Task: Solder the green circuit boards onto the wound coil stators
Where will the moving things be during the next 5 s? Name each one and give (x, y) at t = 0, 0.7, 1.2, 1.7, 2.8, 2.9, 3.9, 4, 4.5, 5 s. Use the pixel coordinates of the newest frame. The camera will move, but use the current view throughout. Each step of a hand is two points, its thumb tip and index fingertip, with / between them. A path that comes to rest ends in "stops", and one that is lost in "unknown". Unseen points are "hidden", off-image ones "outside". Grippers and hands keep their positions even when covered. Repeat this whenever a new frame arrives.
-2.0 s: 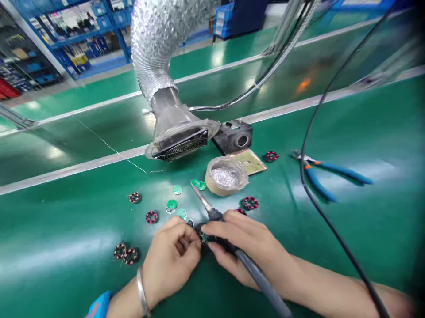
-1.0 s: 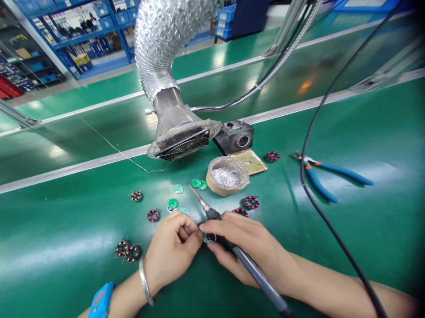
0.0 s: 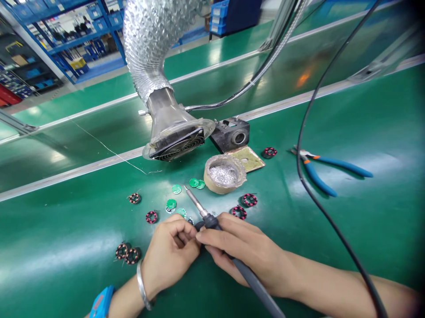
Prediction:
soldering iron: (236, 261) (243, 236) (238, 237) (240, 239) (239, 239) (238, 238) (268, 277) (272, 283) (275, 280) (280, 273)
left hand: (198, 242)/(198, 246) (197, 234)/(201, 233) (197, 232)/(199, 238) (199, 237)/(202, 238) (195, 236)/(200, 238) stops
right hand: (215, 247)/(198, 240) (217, 230)/(205, 221) (215, 230)/(201, 223) (217, 234)/(203, 224) stops

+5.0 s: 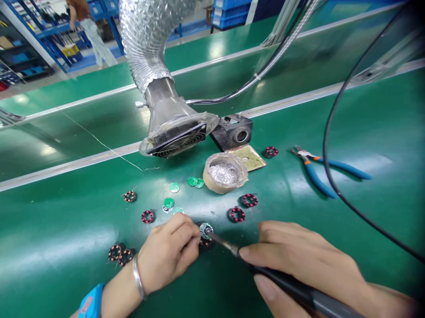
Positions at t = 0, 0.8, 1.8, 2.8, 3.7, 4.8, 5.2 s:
soldering iron: (290, 284) (240, 254) (239, 251) (239, 254) (241, 249) (240, 264) (235, 270)
coil stator with green board fitted: (206, 234) (209, 238) (203, 238) (201, 280) hidden (202, 275) (202, 275)
left hand: (194, 238)/(200, 240) (197, 235)/(199, 238) (193, 244)/(199, 234) (198, 294)/(200, 279) (208, 244)/(212, 237) (194, 241)/(199, 250) (184, 235)/(193, 235)
right hand: (259, 265)/(241, 258) (222, 242)/(203, 234) (212, 243)/(201, 236) (224, 243)/(204, 240) (230, 237)/(209, 230) (219, 249)/(207, 246) (213, 249)/(205, 255)

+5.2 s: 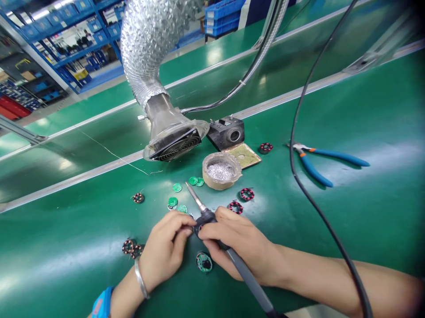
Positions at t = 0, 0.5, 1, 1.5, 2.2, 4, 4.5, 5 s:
soldering iron: (231, 254) (229, 242) (226, 242) (240, 250) (234, 234) hidden hidden hidden
round green circuit board: (191, 216) (191, 216) (187, 221) (200, 229) (207, 229) hidden hidden (200, 231)
left hand: (188, 228)/(195, 227) (178, 218)/(184, 217) (185, 221)/(191, 215) (202, 236)/(192, 212) (202, 237)/(203, 227) (204, 243)/(201, 239) unknown
right hand: (212, 238)/(204, 241) (214, 238)/(202, 228) (213, 232)/(201, 228) (217, 236)/(205, 234) (216, 234)/(201, 221) unknown

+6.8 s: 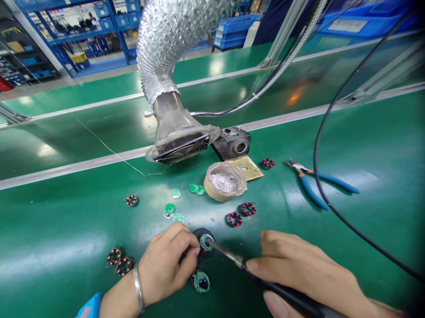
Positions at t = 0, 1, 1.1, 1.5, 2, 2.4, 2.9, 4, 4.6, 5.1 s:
soldering iron: (292, 296) (244, 278) (243, 278) (255, 274) (295, 297) (291, 295) (300, 293) (296, 293) (303, 290) (300, 277)
left hand: (192, 248)/(198, 252) (198, 247)/(194, 259) (196, 248)/(194, 257) (195, 252)/(195, 255) (198, 252)/(197, 256) (199, 251)/(197, 256) (199, 248)/(196, 255) (195, 247)/(195, 254) (195, 247)/(196, 254) (203, 259)/(195, 244)
right hand: (271, 284)/(252, 274) (222, 256)/(202, 249) (221, 258)/(202, 249) (229, 250)/(210, 238) (266, 285)/(246, 282) (258, 277)/(240, 277) (267, 275)/(250, 275) (263, 279)/(244, 274) (269, 278)/(250, 273) (262, 268)/(245, 253)

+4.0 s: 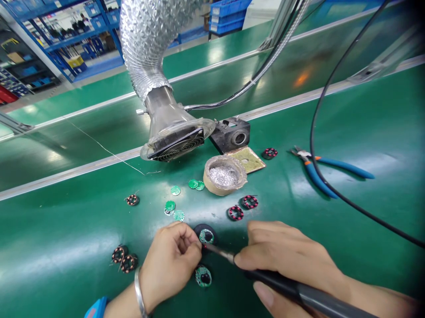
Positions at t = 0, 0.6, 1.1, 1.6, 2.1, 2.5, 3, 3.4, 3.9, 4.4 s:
soldering iron: (292, 290) (299, 286) (297, 273) (294, 290) (296, 291) (291, 289) (316, 243) (287, 251) (238, 256) (240, 272)
left hand: (196, 243)/(196, 250) (195, 243)/(197, 250) (204, 254)/(196, 241) (195, 245)/(198, 252) (195, 244)/(198, 251) (195, 241)/(197, 250) (198, 254)/(195, 243) (210, 247)/(205, 234) (196, 245)/(196, 251) (196, 244)/(195, 251)
right hand: (260, 275)/(238, 271) (265, 274)/(243, 270) (259, 263)/(239, 249) (257, 274)/(242, 275) (260, 274)/(240, 274) (252, 274)/(234, 274) (272, 221)/(261, 209) (244, 223)/(233, 204) (215, 241)/(202, 237) (219, 252)/(200, 250)

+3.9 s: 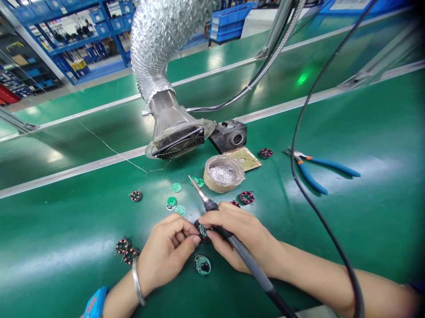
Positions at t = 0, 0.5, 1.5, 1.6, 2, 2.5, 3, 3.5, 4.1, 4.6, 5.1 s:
soldering iron: (235, 243) (237, 256) (277, 255) (276, 255) (283, 256) (267, 242) (237, 241) (235, 238) (286, 244) (280, 247) (279, 247)
left hand: (197, 236)/(197, 242) (197, 235)/(196, 242) (195, 235)/(196, 242) (195, 235)/(196, 242) (195, 235)/(196, 243) (194, 234)/(196, 242) (201, 225)/(193, 232) (202, 229)/(195, 235) (198, 230)/(196, 234) stops
right hand: (215, 231)/(202, 226) (219, 241)/(201, 237) (248, 250)/(232, 246) (248, 249)/(232, 246) (254, 250)/(234, 247) (233, 224)/(217, 213) (215, 234)/(204, 226) (215, 231)/(200, 224) (254, 244)/(238, 239) (248, 243)/(236, 246) (248, 245)/(236, 247)

